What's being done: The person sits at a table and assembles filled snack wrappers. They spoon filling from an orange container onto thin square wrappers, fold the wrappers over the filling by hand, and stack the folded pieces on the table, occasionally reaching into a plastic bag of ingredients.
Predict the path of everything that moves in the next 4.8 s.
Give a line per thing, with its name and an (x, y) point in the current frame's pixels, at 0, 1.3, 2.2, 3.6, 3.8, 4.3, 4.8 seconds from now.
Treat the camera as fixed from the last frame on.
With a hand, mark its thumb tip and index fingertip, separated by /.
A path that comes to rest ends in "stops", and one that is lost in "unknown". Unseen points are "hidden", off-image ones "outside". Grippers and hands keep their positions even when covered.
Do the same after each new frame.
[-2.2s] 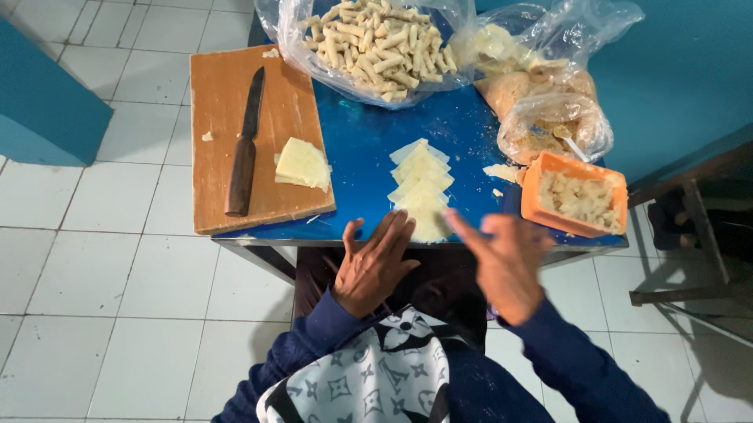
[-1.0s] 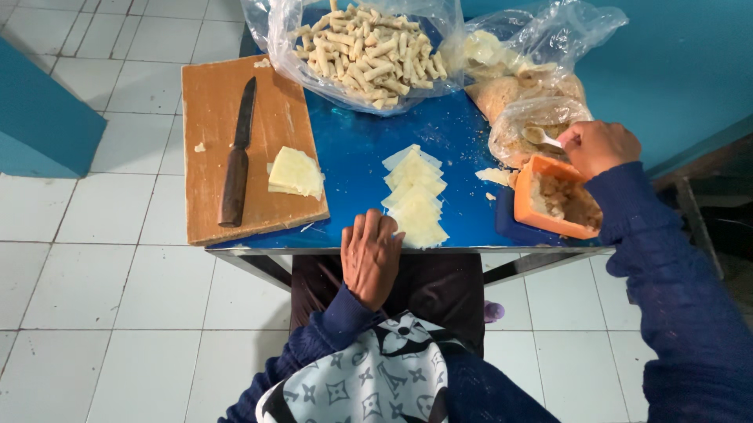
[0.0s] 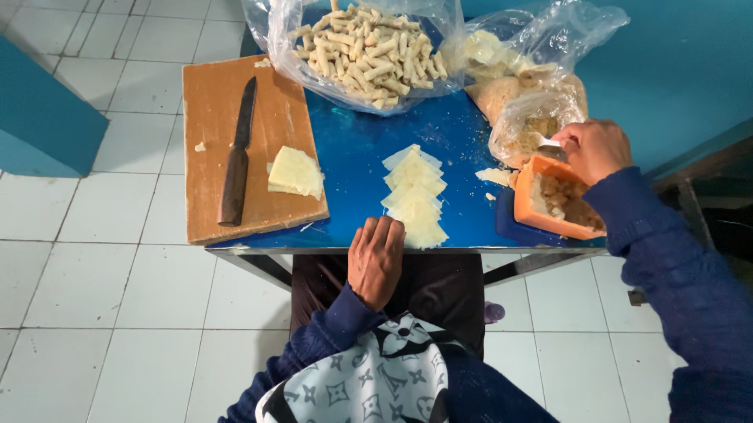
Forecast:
white plastic spoon: (548, 142) (553, 138) (441, 231) (574, 140) stops
left hand: (398, 241)/(398, 230) (401, 231)/(399, 212) (408, 233)/(409, 202) (416, 252)/(411, 220) (415, 252)/(412, 221) (417, 255)/(414, 225) (415, 224)/(414, 225)
right hand: (563, 138)/(556, 135) (577, 146)/(570, 137) (474, 242)/(456, 226) (448, 242)/(445, 230) (438, 246)/(440, 222) (432, 244)/(432, 238) (429, 230)/(427, 225)

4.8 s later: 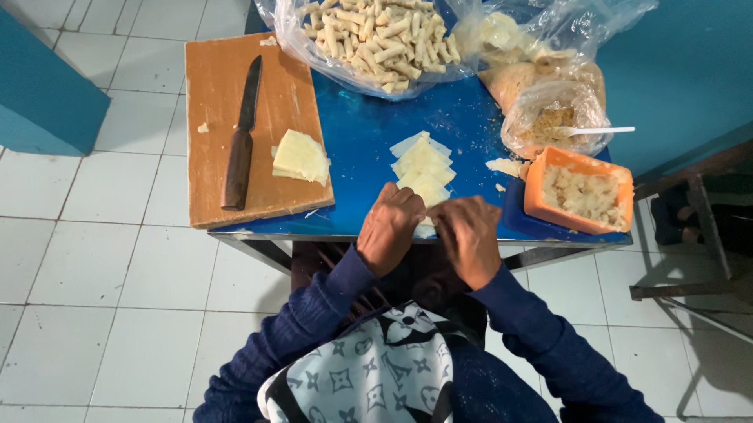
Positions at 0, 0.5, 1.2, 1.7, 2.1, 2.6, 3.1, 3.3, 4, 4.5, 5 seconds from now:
white plastic spoon: (589, 130) (589, 130) (589, 130) (589, 130) (589, 130) (589, 130) (589, 130) (589, 130) (589, 130) (585, 129) (564, 131)
thin pale square snack wrapper: (428, 214) (429, 210) (428, 207) (426, 203) (431, 190) (447, 181) (437, 210) (439, 209) hidden hidden hidden
left hand: (421, 214)/(419, 214) (424, 219)/(419, 213) (422, 216)/(421, 207) (421, 222)/(419, 202) (430, 249)/(431, 215) (426, 223)/(426, 200) (419, 208)/(414, 204) (420, 214)/(415, 211) (371, 182)/(377, 168) (411, 218)/(396, 207) (409, 216)/(397, 205)
right hand: (434, 219)/(433, 214) (433, 218)/(437, 207) (434, 215)/(436, 207) (457, 214)/(429, 192) (454, 192)/(429, 158) (457, 187)/(456, 152) (432, 221)/(426, 202) (431, 216)/(434, 204) (417, 8)/outside (585, 129)/(588, 124) (577, 125)/(573, 129)

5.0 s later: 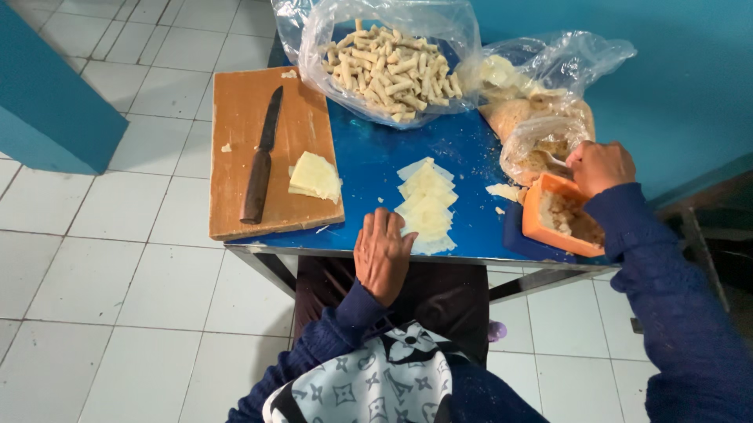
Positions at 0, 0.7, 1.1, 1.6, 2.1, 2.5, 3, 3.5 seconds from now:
white plastic spoon: (559, 162) (568, 153) (563, 156) (562, 158) (459, 225) (442, 242) (580, 145) (567, 166)
left hand: (412, 238)/(401, 227) (408, 233)/(407, 233) (408, 235)/(405, 220) (407, 237)/(404, 217) (407, 239)/(402, 217) (405, 243)/(403, 222) (413, 234)/(413, 216) (419, 251)/(417, 221)
right hand: (572, 157)/(568, 161) (586, 152)/(583, 154) (579, 156)/(576, 155) (582, 160)/(577, 157) (483, 228)/(480, 222) (471, 252)/(460, 241) (601, 149)/(596, 157) (450, 256)/(454, 242)

